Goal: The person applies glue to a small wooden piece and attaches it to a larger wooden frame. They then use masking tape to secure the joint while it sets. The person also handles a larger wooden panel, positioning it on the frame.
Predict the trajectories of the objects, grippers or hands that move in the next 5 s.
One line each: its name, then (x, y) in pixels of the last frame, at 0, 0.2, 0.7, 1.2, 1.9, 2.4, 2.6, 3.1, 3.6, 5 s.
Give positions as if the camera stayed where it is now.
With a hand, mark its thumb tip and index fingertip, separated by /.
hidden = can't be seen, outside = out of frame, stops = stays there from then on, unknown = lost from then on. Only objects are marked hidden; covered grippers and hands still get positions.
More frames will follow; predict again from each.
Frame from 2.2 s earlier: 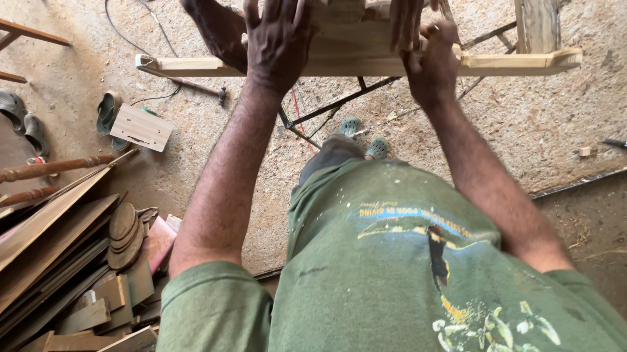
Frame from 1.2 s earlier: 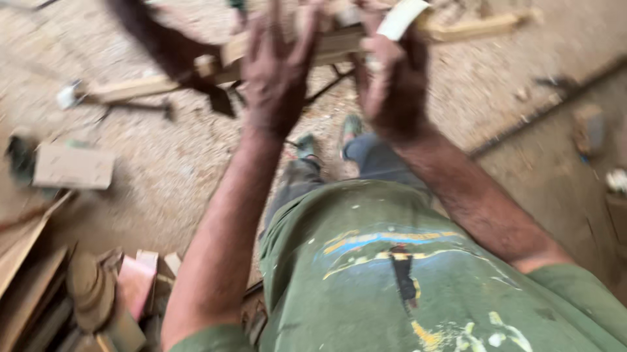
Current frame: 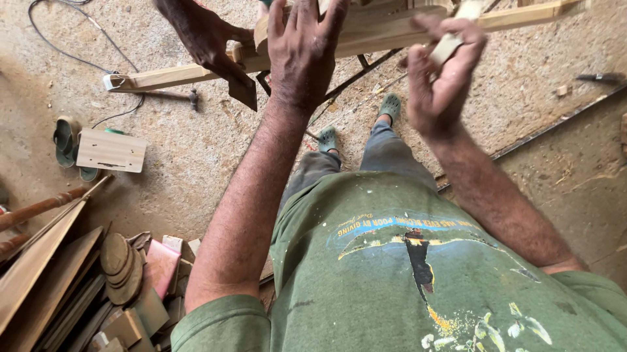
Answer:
roll of masking tape: (453, 37) (414, 78) (410, 113) (405, 114) (368, 69) (361, 58) (362, 62) (361, 68) (346, 76) (336, 87)
carved wooden frame with scalloped panel: (361, 27) (362, 28) (356, 33) (356, 33) (356, 33) (362, 46) (364, 35) (346, 14) (345, 17) (337, 25)
left hand: (311, 19)/outside (317, 25)/outside (370, 94)/(354, 48) (394, 115)/(385, 111) outside (359, 18)/(349, 30) outside (304, 20)/outside (292, 32)/outside (311, 44)/outside
right hand: (424, 48)/(443, 27) (394, 87)/(404, 72) (409, 123)/(401, 92) (401, 127)/(408, 72) (386, 14)/(366, 32) outside/(368, 24) (389, 11)/(369, 32) (383, 21)/(371, 41) (368, 33)/(350, 45) (356, 54)/(344, 62)

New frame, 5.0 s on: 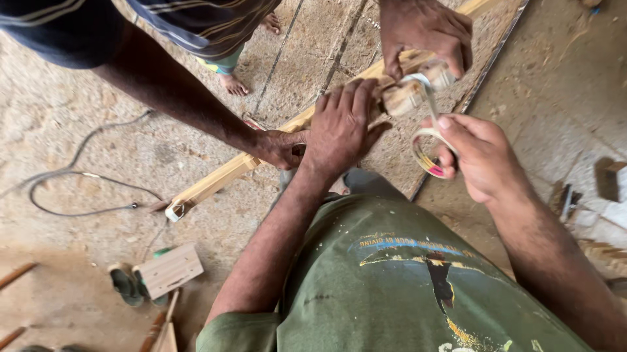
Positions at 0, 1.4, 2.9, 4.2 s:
roll of masking tape: (435, 153) (385, 114) hidden (474, 146)
carved wooden frame with scalloped panel: (384, 94) (388, 79) (408, 77) (411, 77)
left hand: (389, 129)/(368, 79) (382, 113)/(356, 76) (391, 95)/(370, 88) (392, 98)/(360, 88)
right hand: (444, 123)/(424, 128) (391, 99)/(378, 107) (442, 141)/(440, 149) (466, 152)/(470, 144)

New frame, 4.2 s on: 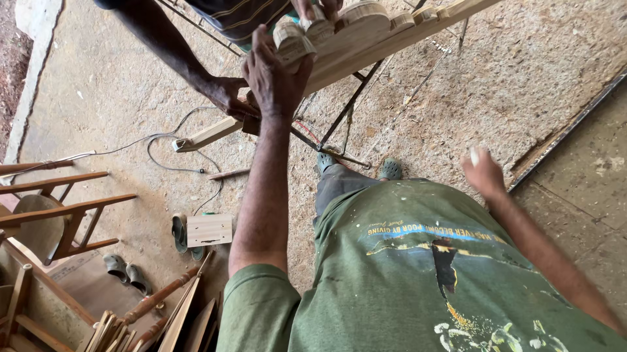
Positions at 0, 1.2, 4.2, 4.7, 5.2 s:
roll of masking tape: (475, 156) (412, 81) hidden hidden hidden
carved wooden frame with scalloped panel: (348, 45) (332, 48) hidden hidden (321, 43)
left hand: (311, 54)/(257, 28) (309, 47)/(270, 26) unknown
right hand: (462, 160)/(474, 155) (397, 89)/(410, 68) unknown

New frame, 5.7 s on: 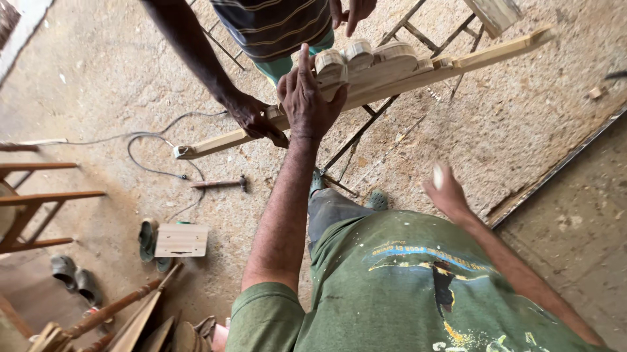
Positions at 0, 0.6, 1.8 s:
roll of masking tape: (438, 176) (473, 238) (473, 218)
left hand: (345, 85)/(301, 47) (339, 74)/(315, 44) (343, 75)/(316, 46)
right hand: (426, 181)/(441, 161) (458, 241)/(479, 229) (453, 222)/(476, 213)

